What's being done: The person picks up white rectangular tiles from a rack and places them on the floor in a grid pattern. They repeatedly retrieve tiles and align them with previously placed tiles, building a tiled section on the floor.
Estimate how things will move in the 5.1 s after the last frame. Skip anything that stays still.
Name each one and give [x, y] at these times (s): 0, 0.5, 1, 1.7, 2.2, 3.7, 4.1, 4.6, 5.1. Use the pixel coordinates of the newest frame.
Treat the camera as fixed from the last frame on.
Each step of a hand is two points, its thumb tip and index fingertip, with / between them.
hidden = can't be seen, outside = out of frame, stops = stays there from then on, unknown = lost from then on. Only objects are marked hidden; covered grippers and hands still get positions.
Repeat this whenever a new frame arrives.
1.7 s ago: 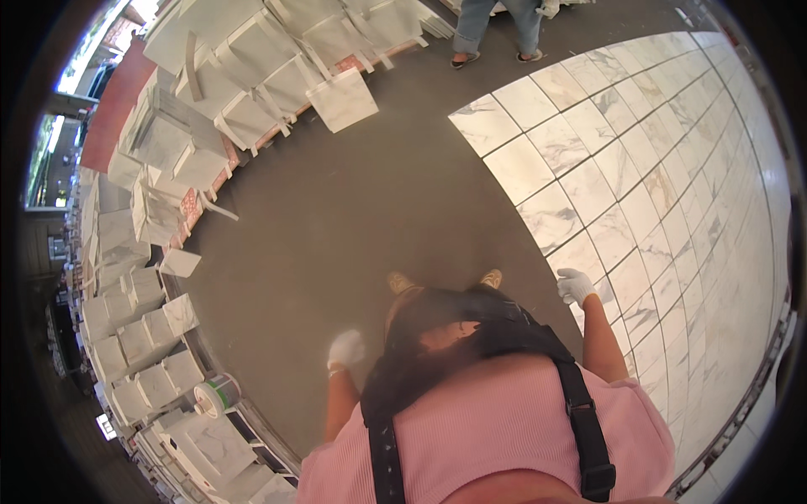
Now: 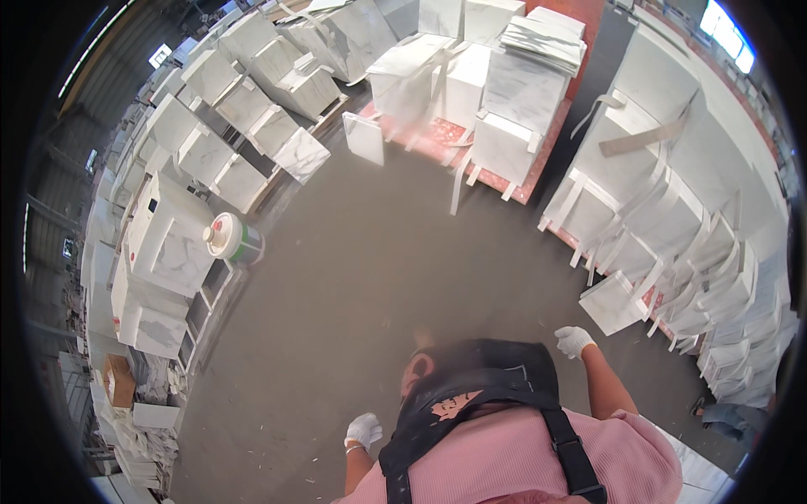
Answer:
left hand: [375, 418]/[375, 414] [317, 312]/[317, 314] [347, 237]/[349, 236] [330, 197]/[328, 201] [336, 130]/[339, 131] [373, 92]/[374, 99] [362, 109]/[361, 117] [364, 110]/[365, 116] [370, 108]/[371, 114]
right hand: [558, 345]/[553, 347] [509, 335]/[508, 335] [504, 283]/[503, 284] [483, 176]/[482, 181] [447, 169]/[453, 174] [458, 96]/[461, 95] [458, 93]/[461, 87] [456, 93]/[459, 87] [453, 99]/[456, 97]

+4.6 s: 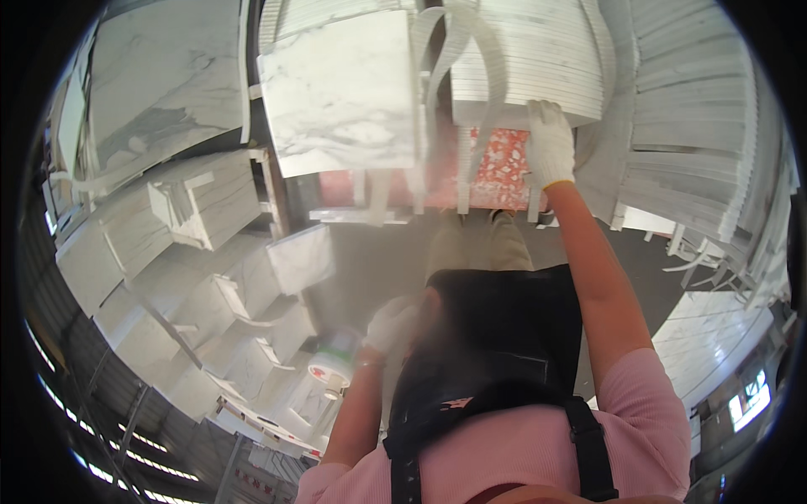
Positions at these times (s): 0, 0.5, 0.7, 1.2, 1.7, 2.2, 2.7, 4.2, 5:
plain white marble tile: [520, 116] [524, 132] [521, 148] [533, 200] [561, 271] [586, 311] [595, 257] [410, 334] [405, 361]
left hand: [414, 315]/[411, 300] [423, 309]/[420, 296] [420, 314]/[416, 304] [421, 312]/[418, 300] [428, 280]/[428, 267] [454, 249]/[459, 232] [524, 231]/[520, 190] [341, 317]/[344, 310] [338, 340]/[354, 339]
right hand: [535, 129]/[532, 102] [533, 146]/[535, 132] [531, 162]/[532, 163] [551, 217]/[554, 217] [587, 334]/[584, 329] [599, 389]/[595, 382] [623, 411]/[626, 385] [441, 180]/[432, 170] [429, 64]/[446, 69]

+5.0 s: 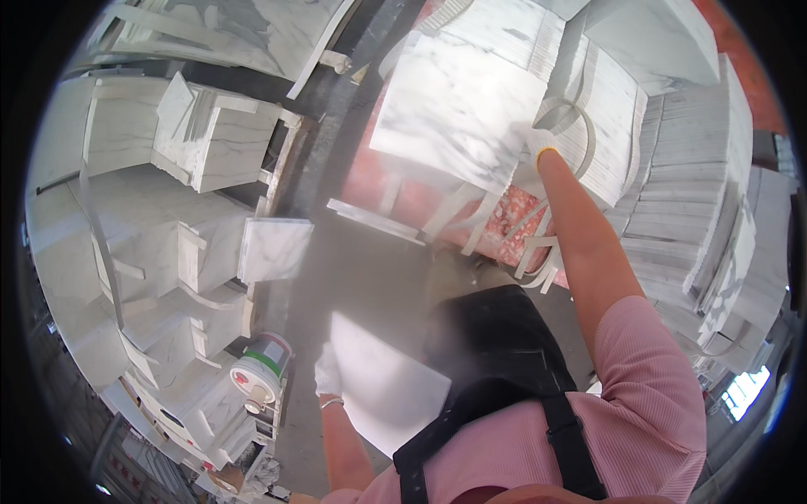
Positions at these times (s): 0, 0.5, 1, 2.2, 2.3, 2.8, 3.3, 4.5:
plain white marble tile: [385, 382] [384, 374] [365, 349] [504, 241] [519, 249] [534, 289] [553, 336] [614, 387]
grey-veined marble tile: [456, 111] [463, 113] [506, 134] [467, 397] [444, 397] [377, 357] [410, 374] [481, 405]
left hand: [327, 344]/[336, 347] [324, 333]/[331, 336] [307, 303]/[307, 305] [568, 226]/[540, 202] [580, 243]/[553, 216] [586, 296]/[570, 272] [594, 340]/[598, 332] [633, 395]/[632, 379]
right hand: [515, 125]/[519, 133] [510, 121]/[502, 125] [527, 162]/[520, 155] [454, 396]/[451, 393] [435, 398]/[433, 394] [356, 365]/[351, 362] [394, 376]/[388, 372] [476, 416]/[473, 416]

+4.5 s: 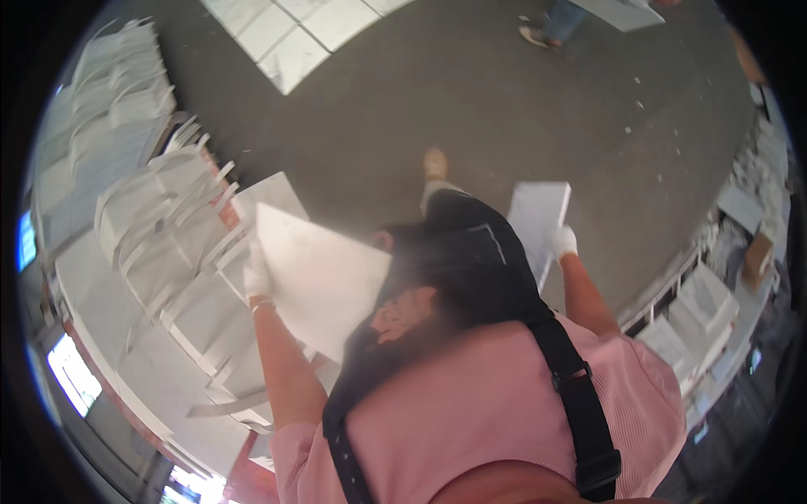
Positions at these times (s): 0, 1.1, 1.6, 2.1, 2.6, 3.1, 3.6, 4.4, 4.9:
plain white marble tile: [318, 280] [279, 253] [284, 238] [256, 211] [246, 206] [243, 214] [245, 221] [250, 188] [241, 174]
grey-veined marble tile: [536, 229] [394, 63] [369, 40] [364, 81] [382, 105] [402, 114] [397, 133] [430, 174] [445, 183]
left hand: [253, 240]/[264, 245] [239, 215]/[247, 228] [260, 205]/[275, 220] [220, 181]/[237, 199] [198, 171]/[215, 188] [177, 180]/[196, 201] [195, 186]/[204, 191] [212, 126]/[218, 144] [200, 116]/[207, 134]
right hand: [553, 236]/[555, 238] [411, 67]/[410, 64] [378, 46]/[377, 46] [376, 79]/[378, 82] [396, 118]/[397, 115] [416, 128]/[416, 121] [416, 134]/[421, 134] [443, 184]/[456, 177] [467, 195]/[472, 192]

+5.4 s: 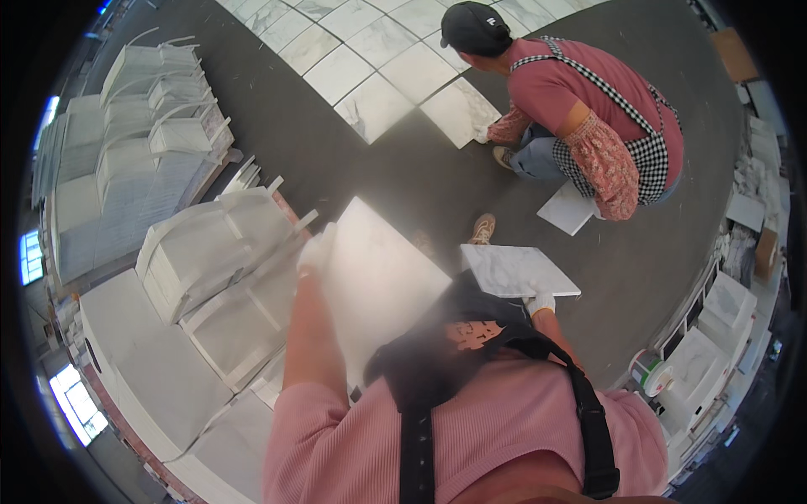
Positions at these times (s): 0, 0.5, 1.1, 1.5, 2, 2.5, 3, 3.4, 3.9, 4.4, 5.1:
plain white marble tile: [378, 280] [381, 285] [428, 299] [502, 321] [549, 307] [571, 301] [569, 304] [560, 284] [559, 264] [555, 233] [509, 194]
grey-veined marble tile: [517, 271] [524, 280] [548, 291] [584, 339] [591, 385] [604, 365] [626, 321] [642, 308] [642, 280] [641, 212] [627, 127]
left hand: [335, 225]/[330, 236] [335, 240]/[341, 227] [402, 244]/[384, 252] [514, 273]/[495, 269] [559, 270]/[552, 262] [582, 263]/[566, 257] [565, 274]/[559, 266] [549, 246]/[537, 244] [543, 214]/[521, 222] [523, 184]/[505, 201] [465, 140]/[453, 163]
right hand: [527, 286]/[533, 280] [536, 292]/[540, 287] [554, 306]/[559, 300] [580, 350]/[583, 347] [586, 403]/[584, 400] [620, 428]/[617, 428] [648, 368]/[646, 368] [652, 321]/[650, 321] [641, 308]/[640, 308] [644, 234]/[646, 233] [635, 142]/[640, 142]

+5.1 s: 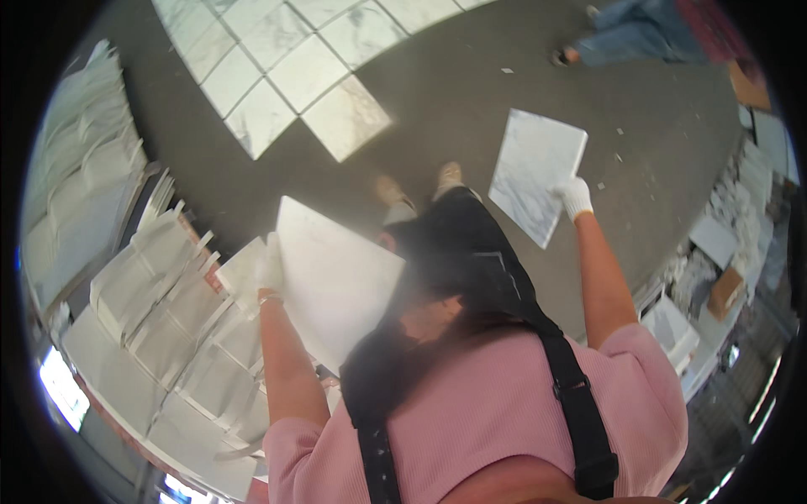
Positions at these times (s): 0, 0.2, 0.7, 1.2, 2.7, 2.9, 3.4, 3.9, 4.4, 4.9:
plain white marble tile: [330, 275] [340, 273] [355, 258] [361, 287] [318, 213] [317, 200] [313, 195] [304, 199] [289, 182] [293, 168]
grey-veined marble tile: [537, 174] [530, 168] [515, 145] [484, 128] [395, 120] stops
left hand: [274, 228]/[280, 237] [270, 230]/[275, 244] [283, 229]/[285, 229] [301, 243]/[303, 259] [282, 237]/[295, 242] [287, 226]/[295, 228] [306, 223]/[311, 219] [310, 211]/[307, 209] [305, 194]/[298, 193] [309, 182]/[302, 181]
right hand: [550, 188]/[559, 188] [544, 181]/[550, 177] [530, 153]/[530, 150] [491, 136]/[495, 134] [332, 183]/[334, 181] [327, 169]/[332, 169] [311, 161]/[322, 155] [331, 170]/[335, 174] [311, 168]/[309, 167] [314, 157]/[313, 155]

